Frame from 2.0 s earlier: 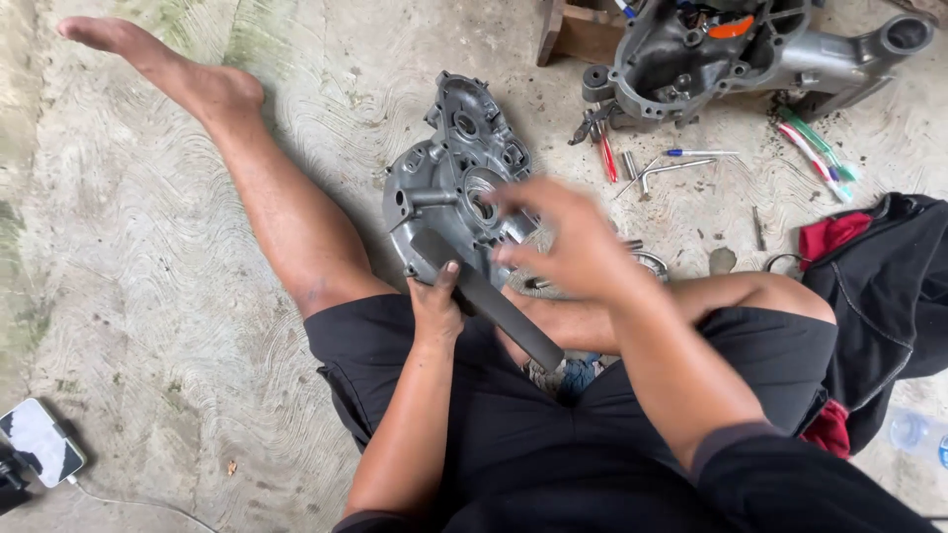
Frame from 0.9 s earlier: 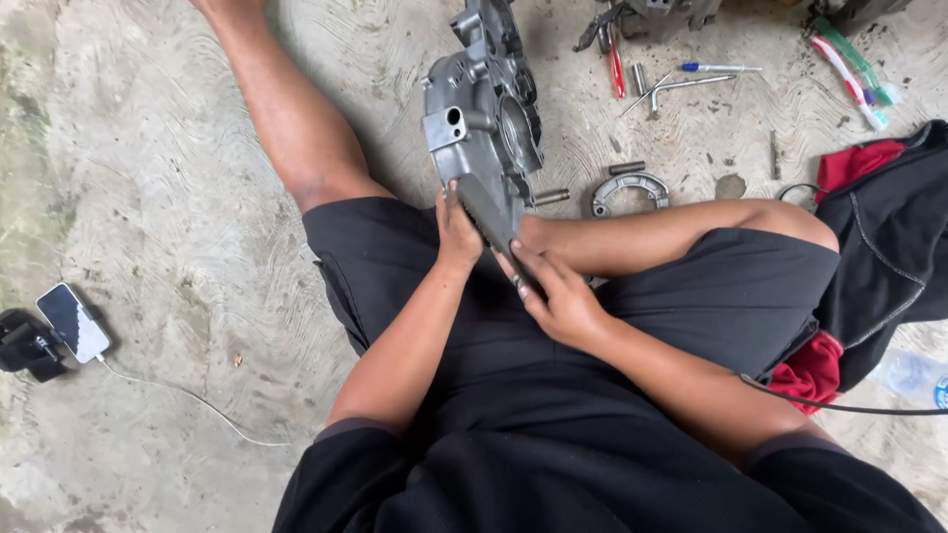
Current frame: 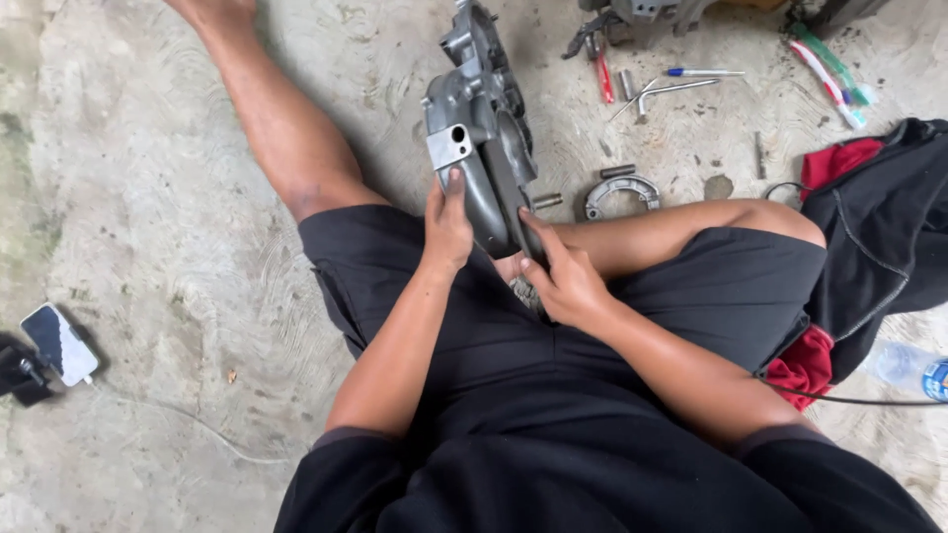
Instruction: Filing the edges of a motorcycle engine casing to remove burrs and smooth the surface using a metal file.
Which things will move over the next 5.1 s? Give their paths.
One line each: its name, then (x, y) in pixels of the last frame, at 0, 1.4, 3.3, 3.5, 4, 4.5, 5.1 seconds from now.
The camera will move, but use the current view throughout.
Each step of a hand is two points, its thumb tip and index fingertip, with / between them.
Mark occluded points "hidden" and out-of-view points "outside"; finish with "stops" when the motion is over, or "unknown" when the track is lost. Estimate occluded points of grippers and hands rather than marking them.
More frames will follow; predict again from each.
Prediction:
gray metal engine casing half: (478, 130) (468, 178) (463, 187) (463, 187) (463, 187) (480, 141) (480, 146)
flat metal file: (514, 207) (486, 210) (469, 230) (474, 231) (495, 223) (523, 176) (513, 156)
left hand: (454, 179)/(473, 169) (419, 226)/(427, 196) unknown
right hand: (527, 264)/(520, 214) (512, 253)/(497, 208) (503, 274)/(477, 231) (505, 276)/(481, 230) (511, 274)/(498, 215) (531, 237)/(533, 179) (521, 217)/(521, 163)

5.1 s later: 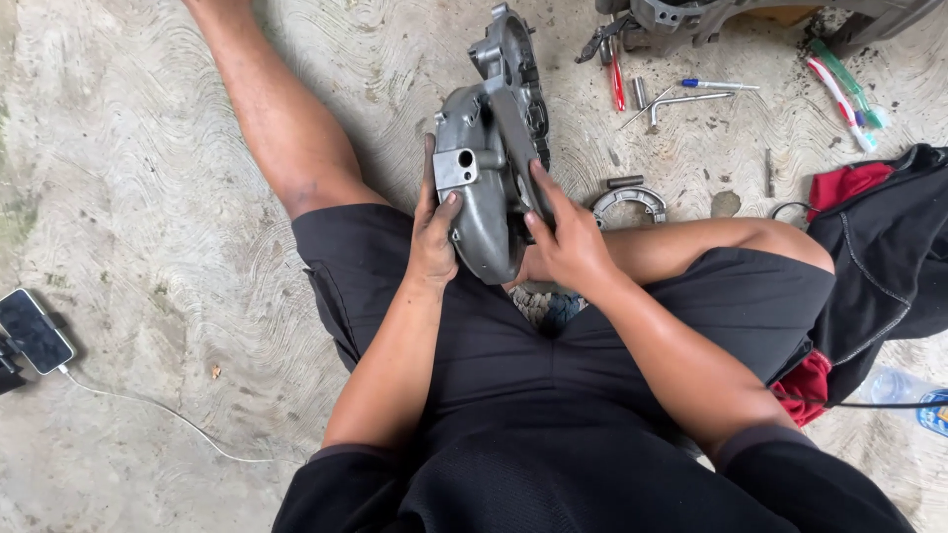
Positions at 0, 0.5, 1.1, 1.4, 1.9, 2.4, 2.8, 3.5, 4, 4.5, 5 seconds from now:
flat metal file: (523, 160) (516, 172) (526, 173) (506, 195) (518, 186) (522, 183) (530, 177) (520, 201) (518, 202) (529, 183) (525, 185)
left hand: (462, 190)/(430, 140) (443, 200)/(454, 167) (461, 200)/(475, 183) (454, 190)/(475, 176) (462, 187)/(459, 156) (474, 197)/(467, 164) (470, 201)/(475, 173) (486, 212)/(480, 201) (479, 203)/(485, 184) (472, 200)/(486, 181) (467, 204)/(486, 188)
right hand: (529, 222)/(531, 167) (519, 226)/(518, 173) (529, 238)/(526, 184) (529, 241)/(523, 188) (529, 246)/(524, 194) (532, 240)/(530, 190) (531, 242)/(528, 188) (530, 251)/(529, 197) (538, 255)/(534, 199) (536, 257)/(537, 201) (528, 246)/(528, 188)

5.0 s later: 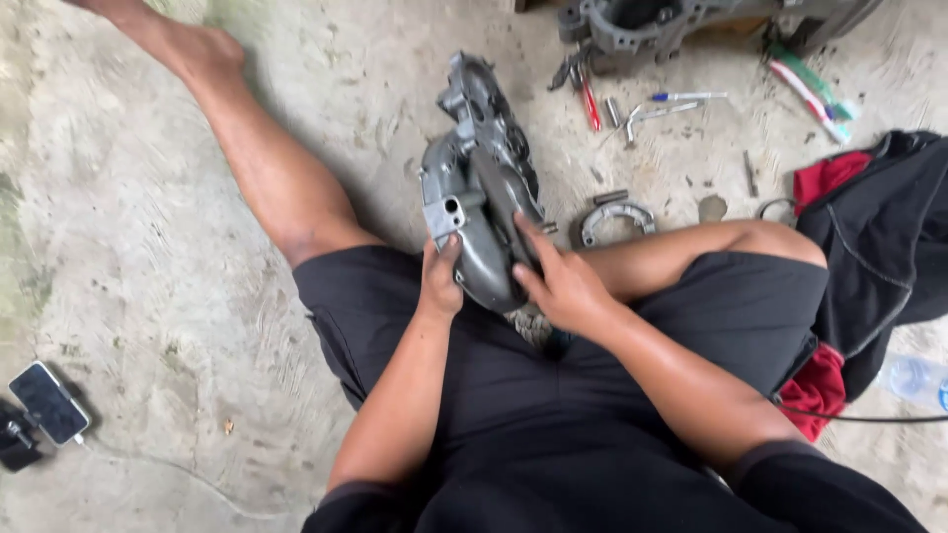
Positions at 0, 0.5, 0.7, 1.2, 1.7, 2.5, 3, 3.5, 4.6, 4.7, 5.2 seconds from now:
left hand: (454, 238)/(471, 220) (452, 233)/(472, 234) (451, 233)/(473, 236) (451, 230)/(469, 232) (458, 234)/(470, 247) (462, 231)/(469, 217) (461, 229)/(469, 220) (464, 232)/(470, 215) (464, 231)/(471, 216) (463, 232)/(466, 209) (512, 245)/(487, 213)

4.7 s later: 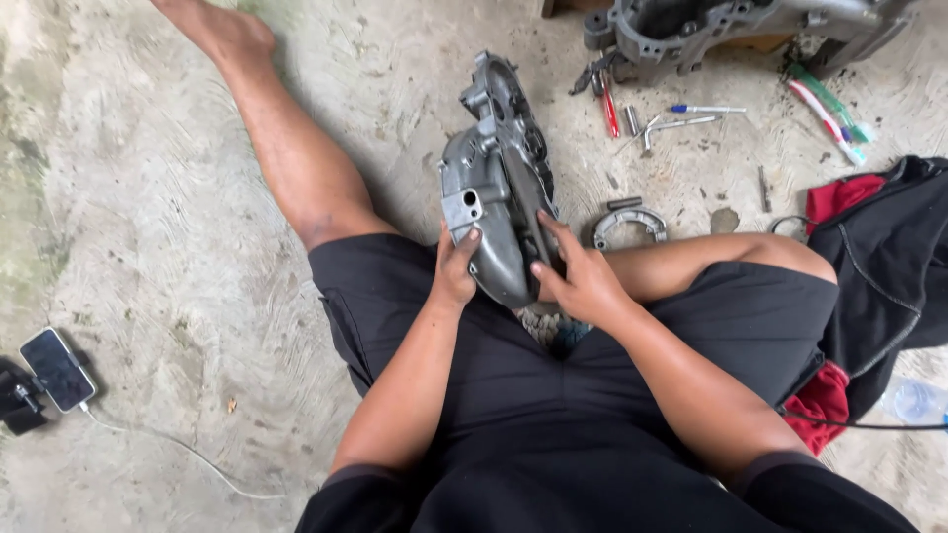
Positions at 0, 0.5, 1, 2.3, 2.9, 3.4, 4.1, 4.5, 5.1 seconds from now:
gray metal engine casing half: (495, 182) (497, 176) (444, 192) outside outside outside outside outside outside
flat metal file: (533, 212) (533, 207) (481, 225) (285, 447) (265, 470) (289, 484) (297, 468) (304, 445) (292, 472)
left hand: (479, 231)/(483, 209) (527, 246)/(503, 214) (483, 282)/(461, 257) outside outside outside outside outside outside
right hand: (534, 267)/(533, 213) (535, 262)/(534, 208) (510, 297)/(494, 235) (356, 464)/(278, 438) (380, 492)/(294, 474) (375, 494)/(283, 480) (396, 480)/(308, 454) (384, 465)/(294, 431) (396, 491)/(304, 475)

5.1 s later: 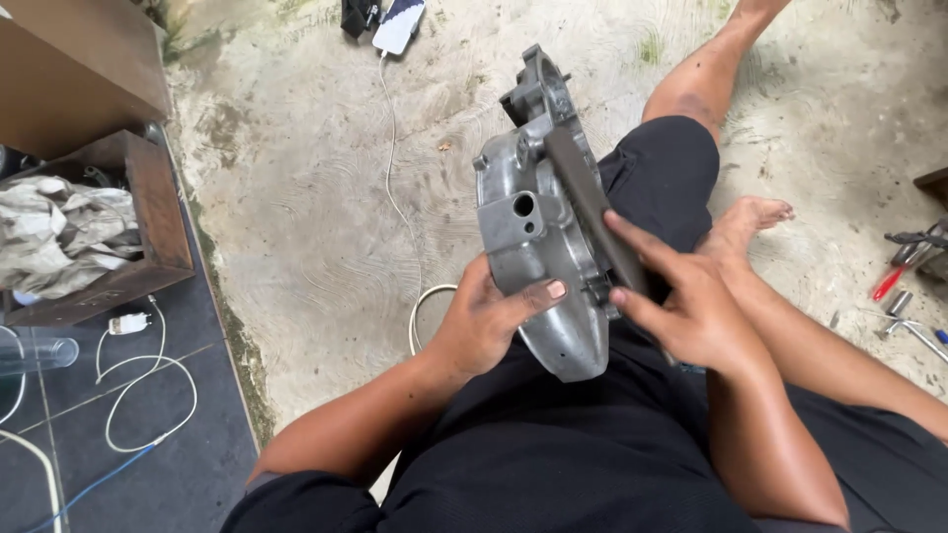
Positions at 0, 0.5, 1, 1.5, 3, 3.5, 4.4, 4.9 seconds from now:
gray metal engine casing half: (542, 218) (555, 210) (658, 148) (792, 184) (741, 213) stops
flat metal file: (600, 227) (608, 226) (687, 206) (800, 234) (726, 249) (726, 231) (724, 234) (705, 233)
left hand: (570, 295)/(566, 268) (583, 286)/(582, 253) (669, 239)/(663, 205) (780, 238)/(779, 216) (691, 187)/(700, 216) (685, 195)/(690, 216) (683, 224)/(679, 217) (686, 222)/(681, 220)
right hand: (616, 310)/(606, 235) (619, 292)/(610, 216) (685, 287)/(698, 216) (769, 275)/(803, 232) (700, 287)/(733, 253) (702, 265)/(728, 233) (698, 275)/(729, 246) (687, 275)/(719, 244)

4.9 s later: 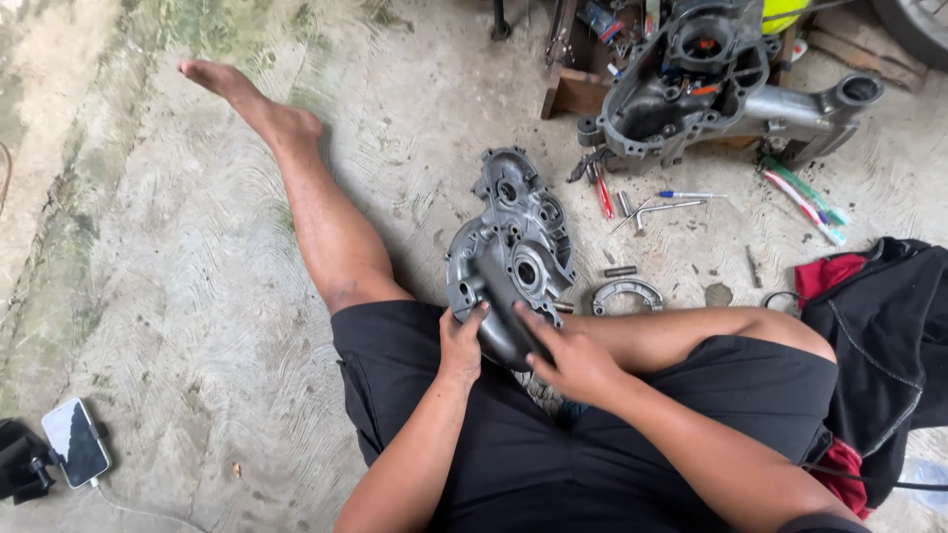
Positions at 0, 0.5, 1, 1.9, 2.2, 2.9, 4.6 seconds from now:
flat metal file: (508, 308) (504, 315) (503, 323) (501, 323) (508, 307) (506, 314) (527, 337)
left hand: (489, 304)/(484, 300) (483, 305)/(478, 300) (480, 301)/(477, 296) (468, 296)/(476, 285) (468, 300)/(475, 289) (477, 294)/(462, 278) (514, 304)/(476, 281)

